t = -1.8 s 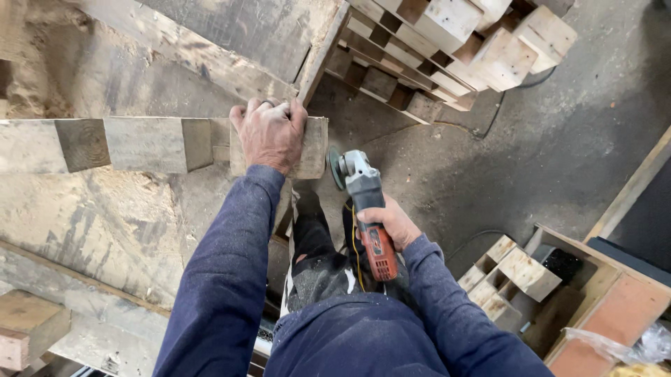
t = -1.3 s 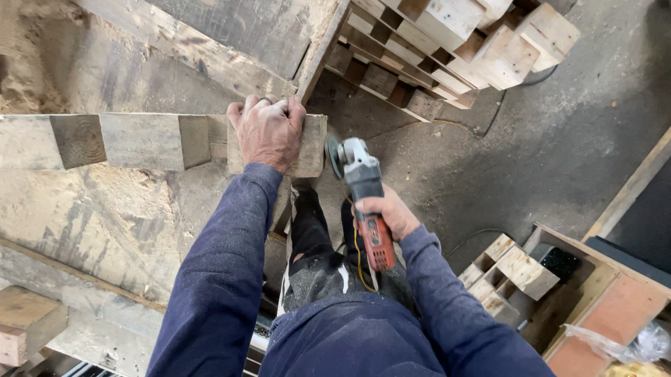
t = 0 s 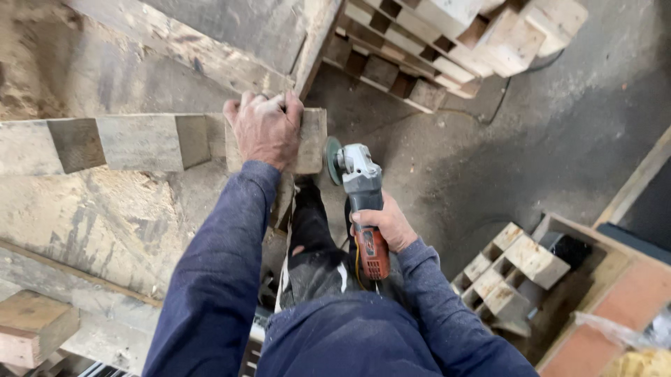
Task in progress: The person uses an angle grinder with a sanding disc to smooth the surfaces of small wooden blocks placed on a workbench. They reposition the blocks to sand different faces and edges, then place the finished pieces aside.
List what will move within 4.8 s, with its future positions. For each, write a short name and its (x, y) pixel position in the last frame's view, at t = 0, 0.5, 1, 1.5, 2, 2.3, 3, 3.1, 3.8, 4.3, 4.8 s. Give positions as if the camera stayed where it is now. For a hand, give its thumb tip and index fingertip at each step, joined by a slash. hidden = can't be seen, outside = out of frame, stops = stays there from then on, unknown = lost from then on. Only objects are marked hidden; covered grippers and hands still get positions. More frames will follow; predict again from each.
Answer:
orange and grey angle grinder: (365, 203) (363, 204) (365, 198) (366, 176) (366, 181) (365, 172) (365, 198) (367, 207) (359, 204) (368, 186) (371, 180)
right hand: (358, 215)/(358, 199) (352, 219)/(353, 199) (355, 207)/(357, 194) (357, 185)/(357, 173) (356, 185)/(356, 175) (356, 178)/(356, 170) (355, 205)/(357, 193) (357, 217)/(358, 202) (350, 208)/(351, 198) (361, 192)/(360, 182) (362, 187)/(360, 176)

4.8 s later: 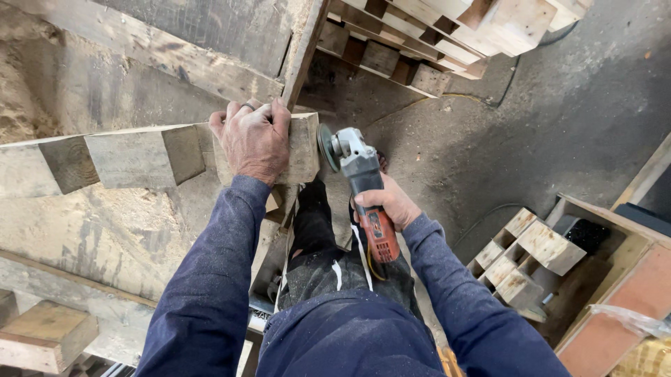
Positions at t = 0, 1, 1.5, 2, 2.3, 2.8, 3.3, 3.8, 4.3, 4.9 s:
orange and grey angle grinder: (367, 188) (367, 180) (370, 226) (361, 225) (363, 209) (385, 193) (320, 190) (259, 190) (251, 201) (306, 185)
weathered plank with three wooden blocks: (139, 157) (139, 156) (140, 159) (138, 157) (139, 158) (137, 162) (137, 162) (137, 162) (133, 160) (124, 205)
left hand: (280, 101)/(278, 117) (280, 101)/(279, 120) (279, 104)/(279, 118) (280, 102)/(279, 118) (280, 101)/(279, 118) (293, 169)/(288, 150) (297, 283)/(280, 244) (253, 280)/(231, 242) (173, 181)/(141, 114) (166, 205)/(107, 185)
right hand: (358, 197)/(357, 184) (359, 192)/(358, 178) (362, 242)/(359, 227) (351, 242)/(348, 214) (353, 217)/(354, 202) (376, 204)/(373, 193) (324, 185)/(317, 174) (261, 189)/(269, 164) (238, 207)/(244, 192) (298, 198)/(291, 182)

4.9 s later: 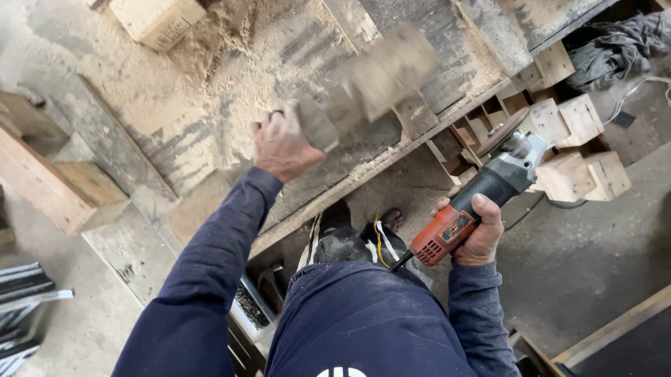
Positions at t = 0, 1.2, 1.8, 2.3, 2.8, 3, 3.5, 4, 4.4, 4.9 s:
orange and grey angle grinder: (482, 195) (517, 238) (504, 251) (527, 247) (523, 223) (507, 232) (492, 239) (459, 238) (450, 238) (453, 242)
weathered plank with three wooden blocks: (299, 131) (339, 92) (381, 85) (358, 85) (355, 91) (355, 91) (355, 91) (350, 93) stops
left hand: (323, 150)/(293, 110) (346, 68)/(320, 35) (436, 179)/(482, 118) (409, 178)/(450, 118) (437, 257)/(472, 252) (430, 258)/(458, 258) (435, 261)/(464, 253) (469, 122)/(444, 136) stops
right hand: (479, 200)/(458, 188) (517, 239)/(493, 228) (503, 253)/(483, 239) (525, 246)/(503, 234) (514, 219)/(495, 212) (503, 227)/(483, 219) (487, 236)/(472, 229) (456, 240)/(452, 226) (447, 236)/(443, 227) (449, 247)/(446, 233)

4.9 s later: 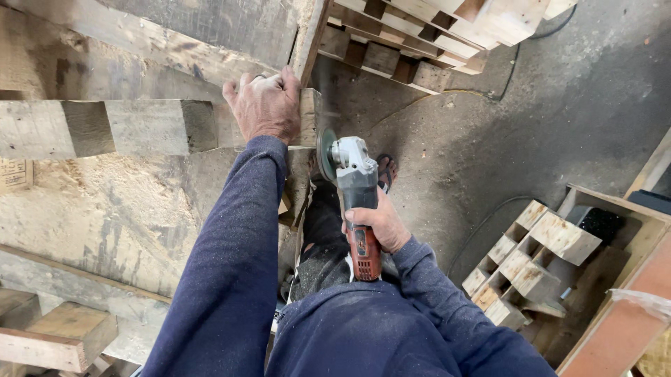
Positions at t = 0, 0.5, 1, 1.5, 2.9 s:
orange and grey angle grinder: (359, 201) (366, 196) (360, 184) (365, 167) (367, 166)
right hand: (350, 213)/(351, 193) (356, 201)/(356, 185) (349, 191)/(351, 180) (355, 177)/(354, 171) (358, 173)/(356, 166)

